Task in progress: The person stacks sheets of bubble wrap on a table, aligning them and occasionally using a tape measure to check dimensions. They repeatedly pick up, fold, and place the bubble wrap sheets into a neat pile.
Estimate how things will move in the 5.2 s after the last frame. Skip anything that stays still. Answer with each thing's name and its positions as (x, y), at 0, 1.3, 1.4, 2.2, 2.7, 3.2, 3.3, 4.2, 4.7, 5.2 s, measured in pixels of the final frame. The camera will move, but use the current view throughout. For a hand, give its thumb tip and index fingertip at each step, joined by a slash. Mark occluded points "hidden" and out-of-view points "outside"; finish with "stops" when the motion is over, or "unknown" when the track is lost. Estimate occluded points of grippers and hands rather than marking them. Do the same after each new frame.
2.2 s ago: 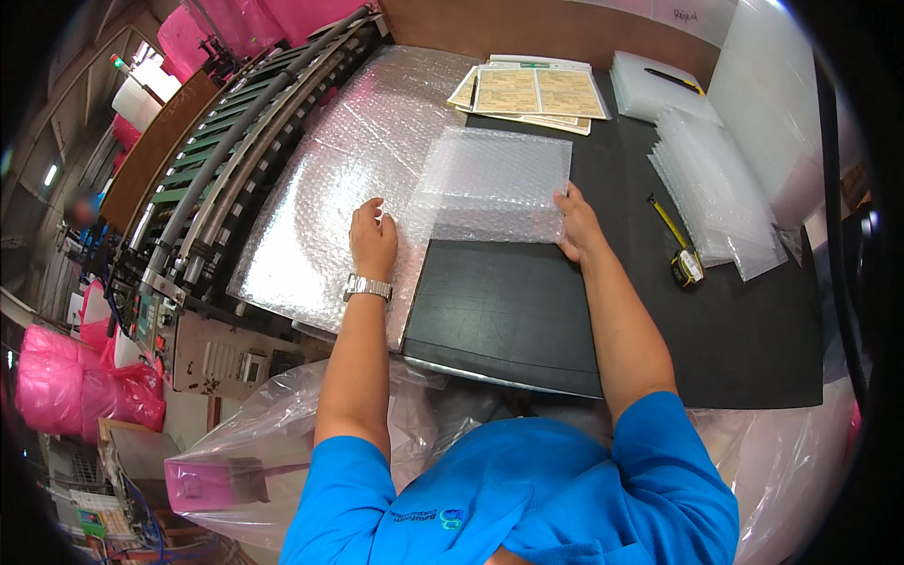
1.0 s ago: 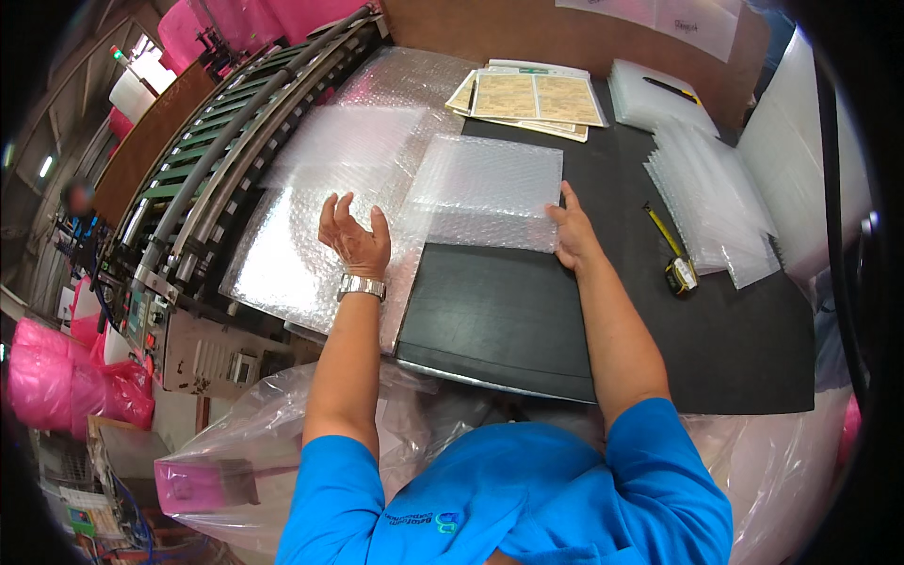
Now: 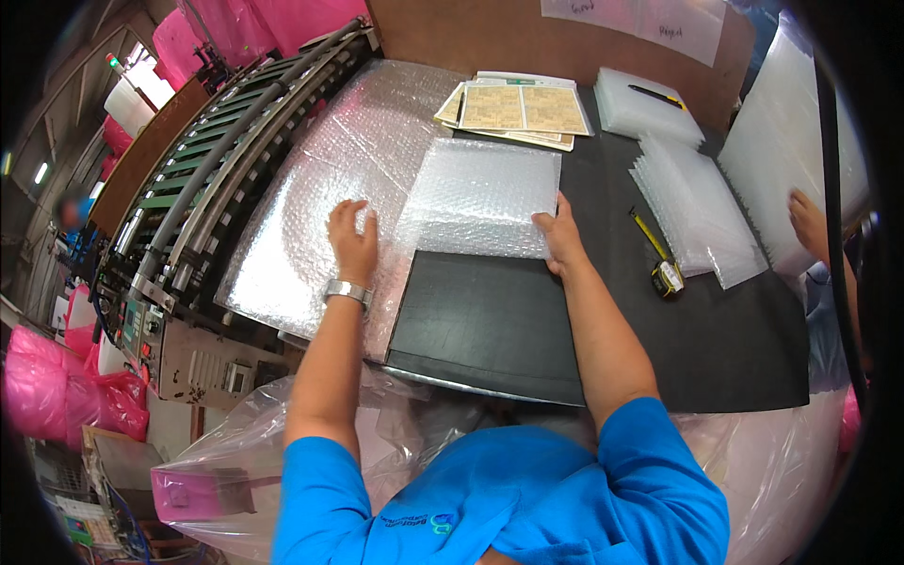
clear bubble wrap sheet: hidden hidden hidden (403, 178) (470, 203) hidden hidden hidden hidden hidden
clear bubble wrap sheet: hidden hidden hidden hidden hidden hidden hidden hidden (293, 145) (420, 177)
left hand: (371, 215)/(363, 203) (327, 220)/(309, 207) (326, 220)/(308, 207) (403, 241)/(387, 207) (434, 255)/(423, 222) (342, 226)/(330, 211) (340, 224)/(327, 210) (326, 221)/(301, 207) (324, 221)/(291, 209) (415, 224)/(391, 196)

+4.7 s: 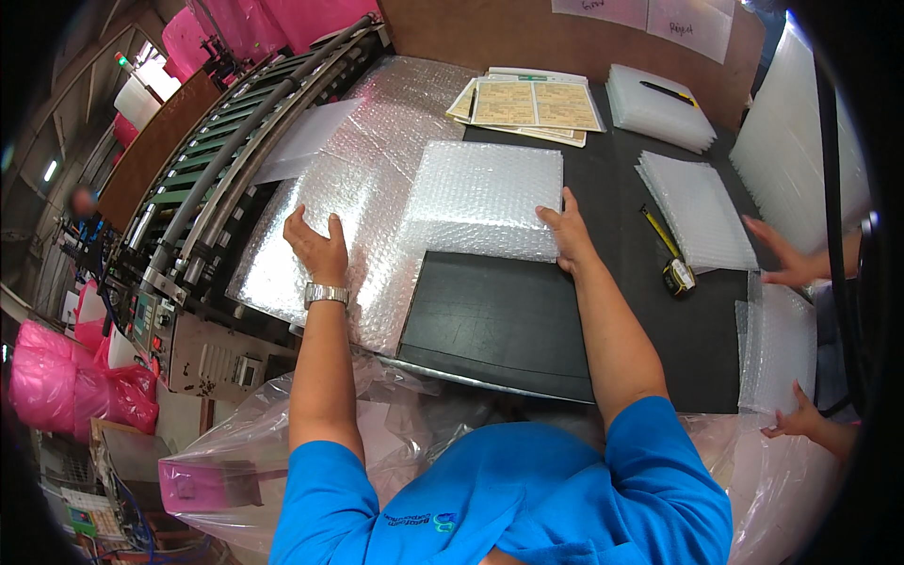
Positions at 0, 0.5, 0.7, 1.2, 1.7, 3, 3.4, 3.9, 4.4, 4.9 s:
stack of bubble wrap sheets: (489, 199) (488, 200) (482, 198) (484, 193) (489, 193) (487, 193) (484, 196) (492, 184) (522, 225) (521, 222)
clear bubble wrap sheet: (304, 141) (431, 172) (477, 192) hidden hidden hidden hidden hidden hidden hidden
clear bubble wrap sheet: hidden hidden hidden hidden hidden (309, 139) (412, 147) hidden hidden hidden
left hand: (335, 217)/(302, 205) (426, 219)/(402, 192) (465, 243)/(450, 214) (384, 226)/(365, 206) (383, 235)/(371, 217) (362, 211)/(325, 186) (377, 197)/(380, 181) (465, 229)/(418, 182) (451, 277)/(433, 239) (472, 295)/(369, 195)
right hand: (538, 209)/(561, 191) (536, 209)/(559, 191) (536, 203)/(561, 190) (533, 206)/(556, 190) (534, 206)/(557, 191) (535, 207)/(556, 184) (531, 208)/(548, 185) (545, 212)/(576, 170) (590, 276)/(598, 227) (616, 255)/(609, 184)

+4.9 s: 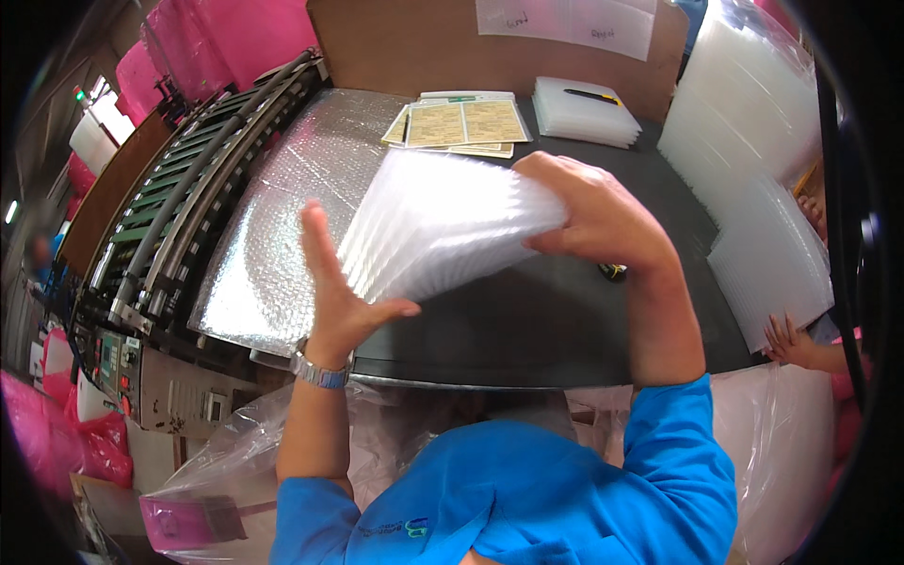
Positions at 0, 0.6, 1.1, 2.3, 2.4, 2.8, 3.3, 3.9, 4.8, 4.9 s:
stack of bubble wrap sheets: (445, 223) (436, 248) (376, 207) (356, 203) (345, 216) (348, 213) (584, 130) (667, 213) stops
left hand: (410, 297)/(309, 215) (411, 303)/(368, 266) (367, 284)/(312, 267) (314, 270)/(299, 256) (303, 267)/(320, 251) (316, 266)/(342, 251) (402, 506)/(464, 478) outside (474, 551)/(485, 541) (474, 551)/(483, 540)
right hand: (536, 240)/(520, 178) (497, 242)/(496, 206) (498, 261)/(499, 216) (505, 255)/(493, 220) (505, 261)/(480, 228) (515, 260)/(472, 235) (663, 186)/(641, 171) (697, 230)/(699, 236) (484, 231)/(505, 203) (484, 233)/(505, 203)

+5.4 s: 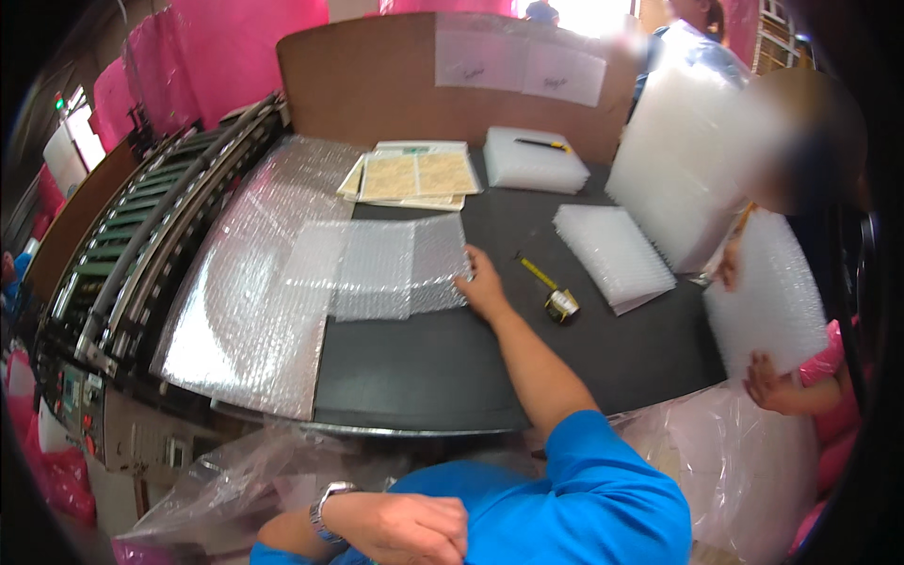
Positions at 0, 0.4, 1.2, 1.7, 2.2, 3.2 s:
clear bubble wrap sheet: (350, 268) (350, 268) (350, 268) (350, 268) (387, 268) (385, 265)
clear bubble wrap sheet: hidden hidden hidden (278, 241) (386, 260) (392, 267)
left hand: outside (447, 559)/(456, 552) (380, 396)/(382, 370) (243, 295)/(217, 284) (347, 328)/(344, 302) (257, 299)/(254, 290)
right hand: (455, 276)/(467, 248) (446, 265)/(444, 259) (450, 261)/(454, 252) stops

